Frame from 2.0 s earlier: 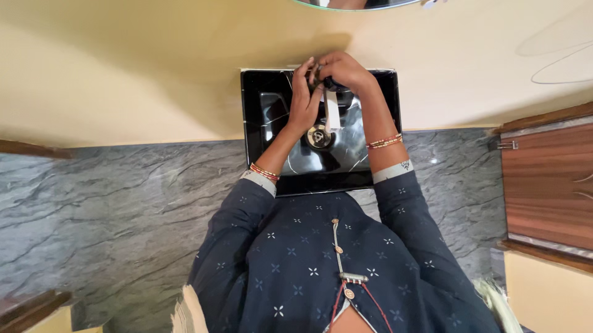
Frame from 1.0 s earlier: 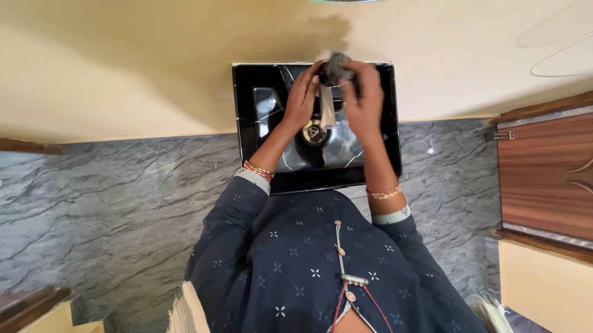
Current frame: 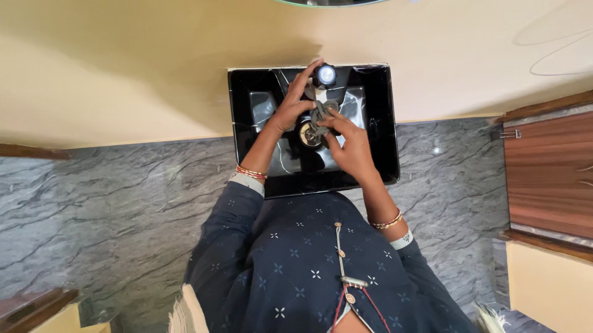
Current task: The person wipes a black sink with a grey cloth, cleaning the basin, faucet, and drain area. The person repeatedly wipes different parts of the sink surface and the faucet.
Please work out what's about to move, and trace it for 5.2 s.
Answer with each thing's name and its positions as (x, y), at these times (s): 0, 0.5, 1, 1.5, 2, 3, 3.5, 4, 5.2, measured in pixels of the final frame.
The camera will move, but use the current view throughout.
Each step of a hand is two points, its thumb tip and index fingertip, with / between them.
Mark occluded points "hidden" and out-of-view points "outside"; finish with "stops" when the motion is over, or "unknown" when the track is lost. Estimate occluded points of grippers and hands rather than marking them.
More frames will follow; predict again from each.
grey cloth: (322, 117) (313, 105) (324, 126) (324, 134) (346, 81) (362, 88) (359, 88) (360, 125) (363, 97)
left hand: (314, 108)/(319, 63) (312, 84)/(319, 61) (330, 93)/(320, 61) stops
right hand: (328, 135)/(321, 123) (321, 118)/(318, 106) (339, 137)/(332, 130) (335, 136)/(336, 122) (338, 102)/(336, 85) (363, 98)/(365, 87) (340, 108)/(348, 98) (341, 150)/(355, 123) (341, 133)/(347, 107)

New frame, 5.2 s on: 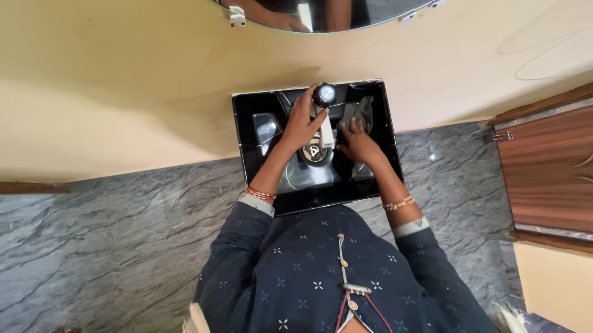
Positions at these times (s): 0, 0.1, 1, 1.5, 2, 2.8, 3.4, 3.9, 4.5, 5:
grey cloth: (359, 114) (358, 107) (332, 167) (292, 179) (269, 121) (274, 152) (262, 116) (276, 191) (234, 136) (233, 106)
left hand: (327, 112)/(319, 83) (327, 112)/(319, 83) (320, 134)/(310, 131) (287, 174)/(294, 164) (295, 167)/(283, 134) (294, 184)/(285, 153) (268, 146)/(271, 122) (263, 194)/(287, 190) (250, 165)/(251, 139) (243, 115)/(224, 92)
right hand: (339, 148)/(343, 123) (339, 137)/(344, 115) (320, 194)/(321, 182) (353, 138)/(351, 134) (352, 142)/(350, 139) (353, 141)/(352, 138) stops

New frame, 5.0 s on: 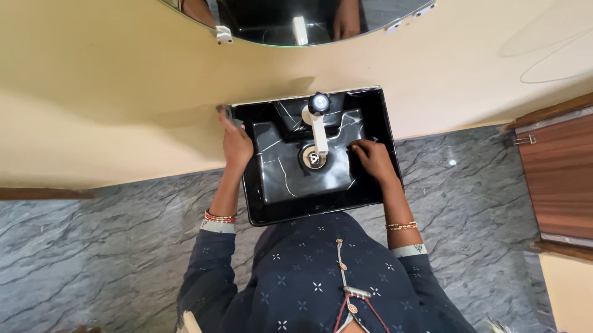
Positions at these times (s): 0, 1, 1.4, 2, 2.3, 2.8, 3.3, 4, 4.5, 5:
grey cloth: (232, 118) (246, 160) (254, 183) (290, 177) (328, 167) (359, 153) (366, 129) (363, 112) (362, 102) (326, 87)
left hand: (241, 127)/(222, 106) (258, 165)/(249, 165) (265, 184)/(255, 189) (291, 179)/(296, 166) (330, 171)/(336, 151) (294, 115)/(295, 117) (320, 116)/(321, 103) (323, 124)/(321, 104) (320, 124)/(319, 100) (312, 122)/(315, 104)
right hand: (353, 146)/(352, 144) (362, 149)/(360, 146) (363, 148)/(361, 146) (342, 150)/(340, 145) (332, 165)/(331, 151) (348, 173)/(352, 161) (350, 160)/(349, 134) (358, 135)/(353, 117) (371, 113)/(376, 100) (323, 118)/(306, 112)

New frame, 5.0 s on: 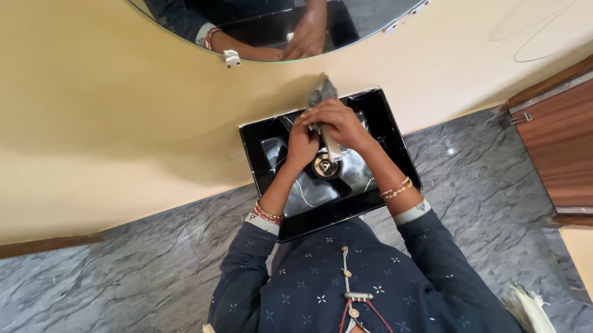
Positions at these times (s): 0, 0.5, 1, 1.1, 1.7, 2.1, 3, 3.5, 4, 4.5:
grey cloth: (322, 94) (320, 93) (332, 99) (330, 95) (320, 104) (350, 104) (356, 108) (359, 134) (361, 118) (340, 174)
left hand: (314, 130)/(315, 112) (318, 125)/(314, 110) (319, 121)/(312, 99) (317, 120)/(310, 97) (312, 119)/(303, 97) (316, 115)/(311, 100) (320, 113)/(317, 98) (319, 114)/(317, 100) (315, 115)/(317, 108) (319, 119)/(319, 109)
right hand: (324, 125)/(307, 121) (323, 119)/(309, 113) (325, 118)/(318, 107) (321, 111)/(318, 101) (328, 106)/(320, 96) (347, 105)/(339, 102) (364, 112)/(355, 99) (346, 147)/(342, 135) (350, 137)/(351, 120) (336, 190)/(330, 179)

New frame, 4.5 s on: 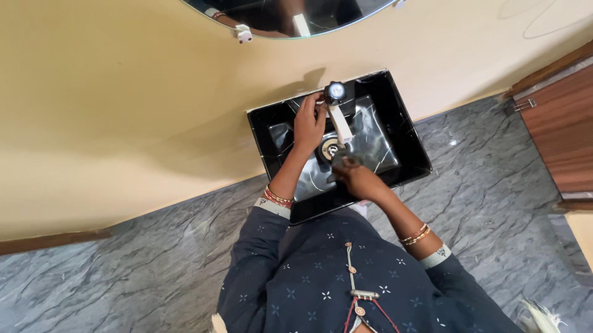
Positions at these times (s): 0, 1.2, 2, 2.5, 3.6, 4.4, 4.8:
grey cloth: (345, 162) (350, 118) (344, 120) (342, 114) (318, 78) (325, 82) (333, 84)
left hand: (323, 106)/(323, 95) (328, 102)/(327, 85) (329, 100)/(326, 83) (328, 100)/(325, 81) (319, 92)/(307, 81) (319, 106)/(311, 89) (309, 106)/(300, 86)
right hand: (341, 178)/(334, 168) (343, 141)/(342, 123) (342, 140)/(341, 123) (341, 120)/(345, 114) (325, 81)/(333, 82) (336, 92)/(333, 95) (342, 99)/(337, 85)

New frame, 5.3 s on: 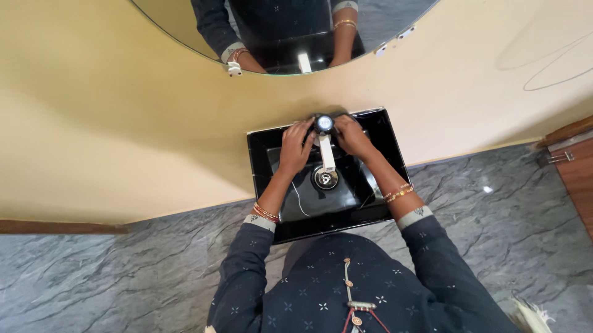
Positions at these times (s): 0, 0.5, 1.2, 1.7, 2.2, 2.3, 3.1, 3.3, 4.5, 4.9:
grey cloth: (341, 120) (358, 124) (354, 141) (354, 142) (361, 131) stops
right hand: (337, 132)/(329, 125) (366, 136)/(361, 124) (352, 156)/(355, 147) (352, 156)/(355, 140) (353, 150)/(355, 133) (353, 151)/(355, 134) stops

